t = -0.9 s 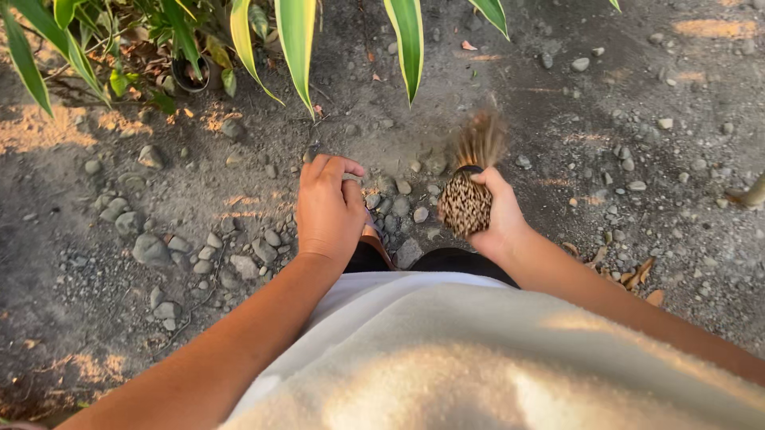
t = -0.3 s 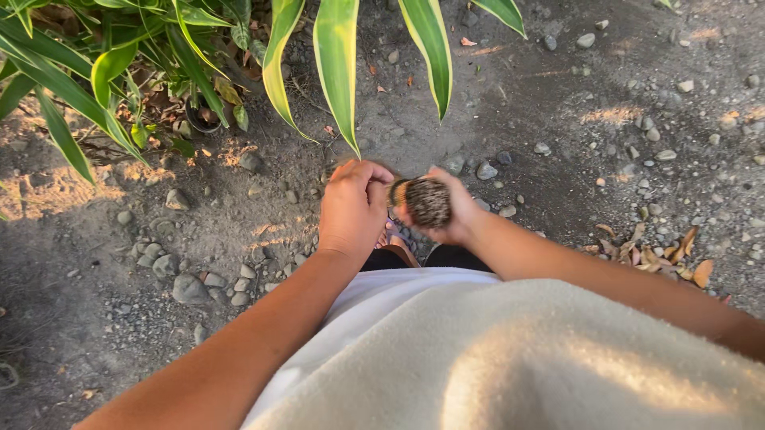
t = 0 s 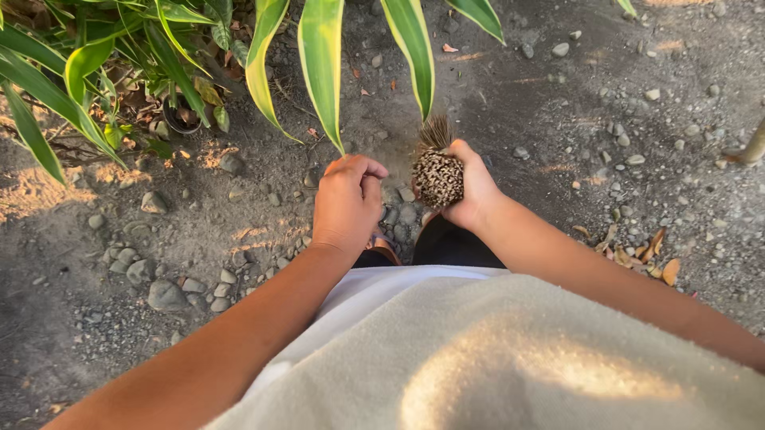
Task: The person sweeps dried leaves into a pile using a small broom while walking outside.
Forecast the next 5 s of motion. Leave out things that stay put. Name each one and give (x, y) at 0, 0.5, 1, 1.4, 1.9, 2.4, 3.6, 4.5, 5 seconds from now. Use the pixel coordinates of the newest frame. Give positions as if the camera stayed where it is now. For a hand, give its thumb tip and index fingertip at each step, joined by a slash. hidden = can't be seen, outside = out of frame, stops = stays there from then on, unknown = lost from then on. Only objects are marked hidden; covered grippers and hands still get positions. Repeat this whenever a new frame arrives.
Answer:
small stick broom: (438, 170) (377, 122) (548, 83) (516, 0) (531, 4) outside outside outside outside
left hand: (369, 175)/(379, 175) (374, 154)/(386, 141) (522, 73)/(532, 68) outside/(541, 3) outside outside outside outside outside
right hand: (444, 148)/(425, 155) (395, 90)/(373, 105) (565, 61)/(541, 68) outside outside/(532, 1) outside outside outside outside

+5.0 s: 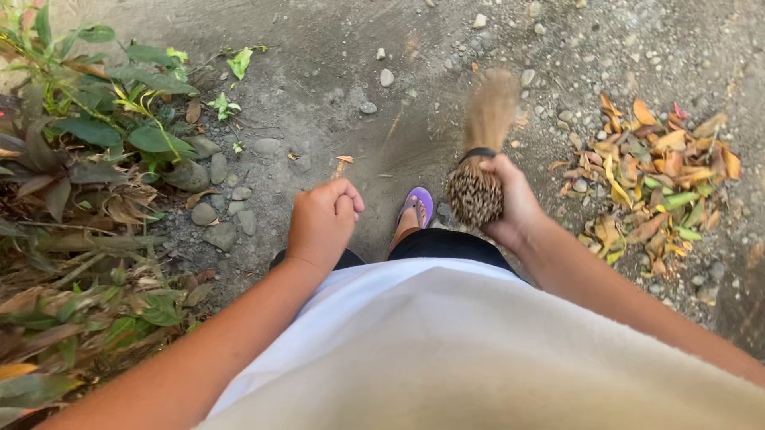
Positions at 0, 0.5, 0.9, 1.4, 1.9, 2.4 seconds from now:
small stick broom: (480, 165) (366, 243) (341, 232) (334, 192) (462, 200) (577, 202)
left hand: (342, 197)/(356, 208) (285, 254)/(299, 266) (264, 265)/(279, 274) (250, 257)/(267, 265) (349, 208)/(363, 220) (446, 194)/(455, 206)
right hand: (484, 164)/(463, 164) (393, 222)/(361, 238) (344, 225)/(328, 230) (372, 174)/(336, 187) (473, 196)/(448, 202) (630, 196)/(577, 200)

